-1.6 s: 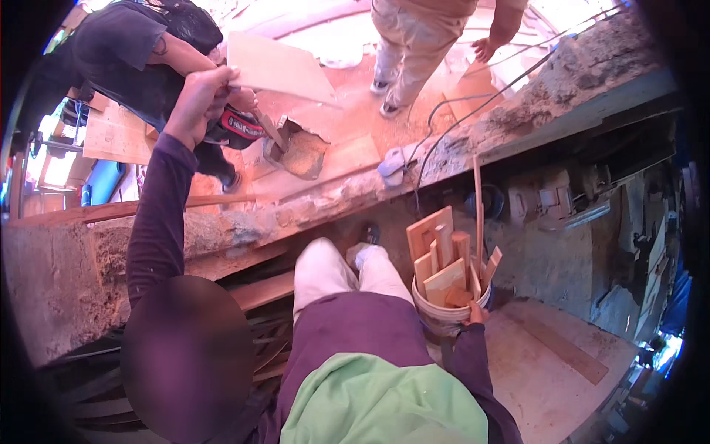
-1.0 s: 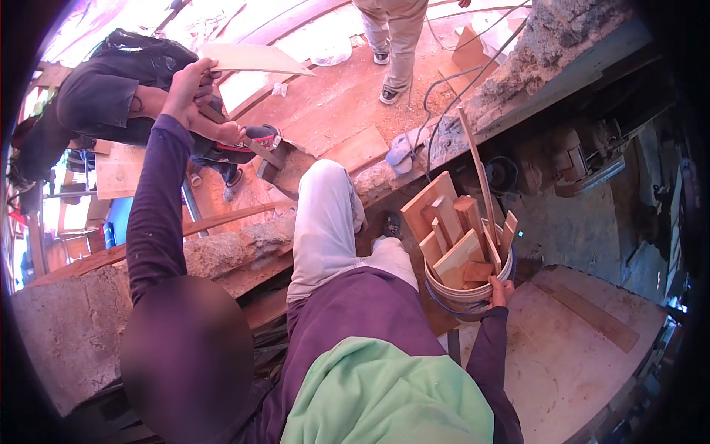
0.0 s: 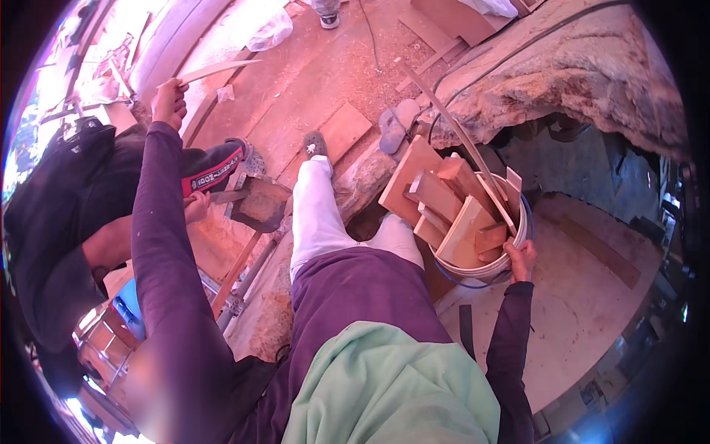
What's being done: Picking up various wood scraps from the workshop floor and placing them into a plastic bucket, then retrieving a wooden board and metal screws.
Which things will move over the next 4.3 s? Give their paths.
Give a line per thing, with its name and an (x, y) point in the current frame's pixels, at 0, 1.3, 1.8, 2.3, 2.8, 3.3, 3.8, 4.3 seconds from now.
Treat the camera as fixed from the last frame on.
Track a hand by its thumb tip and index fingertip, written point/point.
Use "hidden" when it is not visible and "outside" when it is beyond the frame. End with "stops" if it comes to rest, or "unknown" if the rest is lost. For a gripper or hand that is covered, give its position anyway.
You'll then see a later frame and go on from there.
white plastic bucket of wood scraps: (479, 235) (392, 145) (368, 85) (320, 23) (308, 16) outside outside outside
thin square wooden board: (220, 68) (143, 28) outside outside outside hidden hidden hidden
left hand: (180, 78)/(183, 86) (131, 37)/(133, 42) outside/(156, 4) outside unknown
right hand: (508, 244)/(518, 247) (429, 137)/(441, 147) (388, 75)/(402, 89) (335, 13)/(348, 25) (319, 10)/(323, 22) outside/(316, 6) outside outside

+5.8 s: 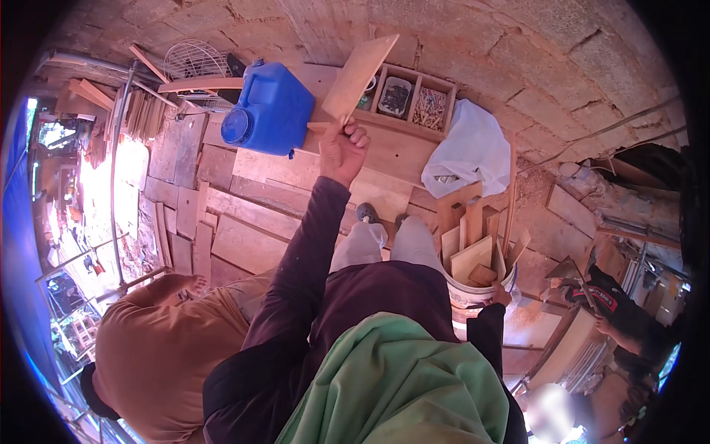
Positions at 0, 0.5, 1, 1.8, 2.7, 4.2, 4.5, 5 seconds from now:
white plastic bucket of wood scraps: (479, 275) (475, 278) (480, 281) (477, 270) (443, 250) (448, 236) (444, 222) (438, 212)
thin square wooden board: (358, 78) (355, 70) (370, 60) (355, 41) (276, 49) (247, 75) (220, 86) (138, 211)
handful of dark metal screws: hidden (377, 96) (390, 86) (364, 83) (290, 97) (266, 121) (238, 129) (159, 220)
left hand: (343, 117)/(348, 122) (370, 87)/(377, 88) (377, 76)/(386, 78) (349, 69)/(366, 62) (271, 77)/(307, 60) (238, 99)/(277, 70) (208, 116)/(242, 83) (148, 220)/(152, 214)
right hand: (496, 281)/(497, 287) (490, 287)/(493, 295) (492, 289)/(494, 298) (501, 276)/(503, 284) (459, 263)/(472, 262) (468, 239)/(482, 243) (467, 223)/(479, 225) (461, 202)/(471, 197)

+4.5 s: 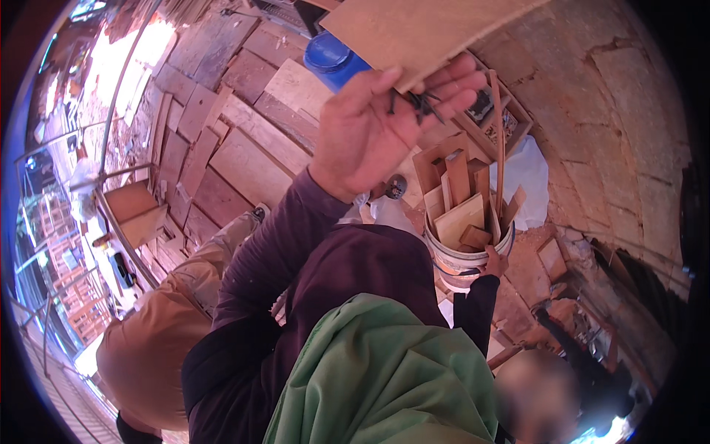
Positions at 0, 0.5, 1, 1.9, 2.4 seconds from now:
white plastic bucket of wood scraps: (468, 235) (473, 229) (441, 219) (301, 126) (288, 89)
thin square wooden board: (424, 31) (165, 119) (186, 160) (117, 187) (101, 216)
handful of dark metal screws: (418, 103) (192, 140) (196, 182) hidden hidden
left hand: (394, 60)/(443, 45) (176, 136)/(184, 129) (190, 175)/(193, 174) (119, 200)/(120, 204) (171, 214)/(175, 216)
right hand: (488, 247)/(494, 252) (499, 234)/(506, 232) (472, 220)/(484, 219) (310, 98)/(329, 97) (296, 74)/(314, 73)

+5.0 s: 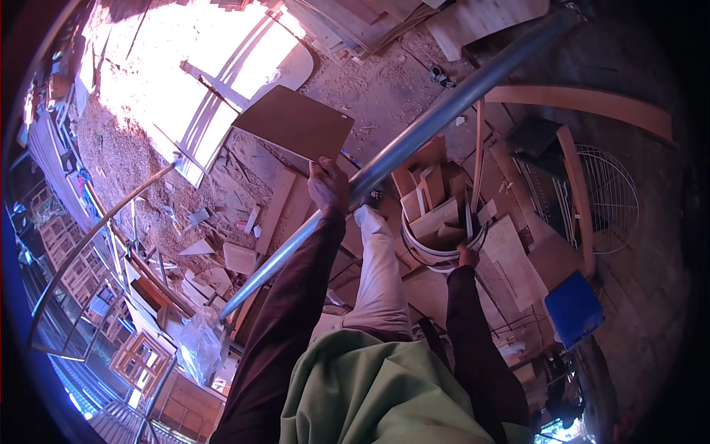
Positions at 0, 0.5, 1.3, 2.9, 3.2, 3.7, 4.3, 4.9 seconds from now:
white plastic bucket of wood scraps: (442, 228) (442, 216) (373, 130) (381, 130) (388, 124) (384, 118) stops
thin square wooden board: (295, 124) (304, 118) (291, 114) (298, 120) (299, 118) (293, 123) (314, 127) outside
left hand: (325, 158)/(328, 166) (335, 162)/(334, 168) (326, 165)/(326, 171) (331, 174)/(329, 173) (332, 178)/(334, 183) (329, 172)/(327, 176) (342, 176)/(340, 183) (270, 60)/(275, 67)
right hand: (459, 245)/(466, 244) (453, 230)/(469, 233) (390, 144)/(408, 138) (381, 126)/(403, 131) (377, 111)/(400, 116) (449, 128)/(430, 121) (420, 138)/(447, 150) (431, 153)/(458, 171)

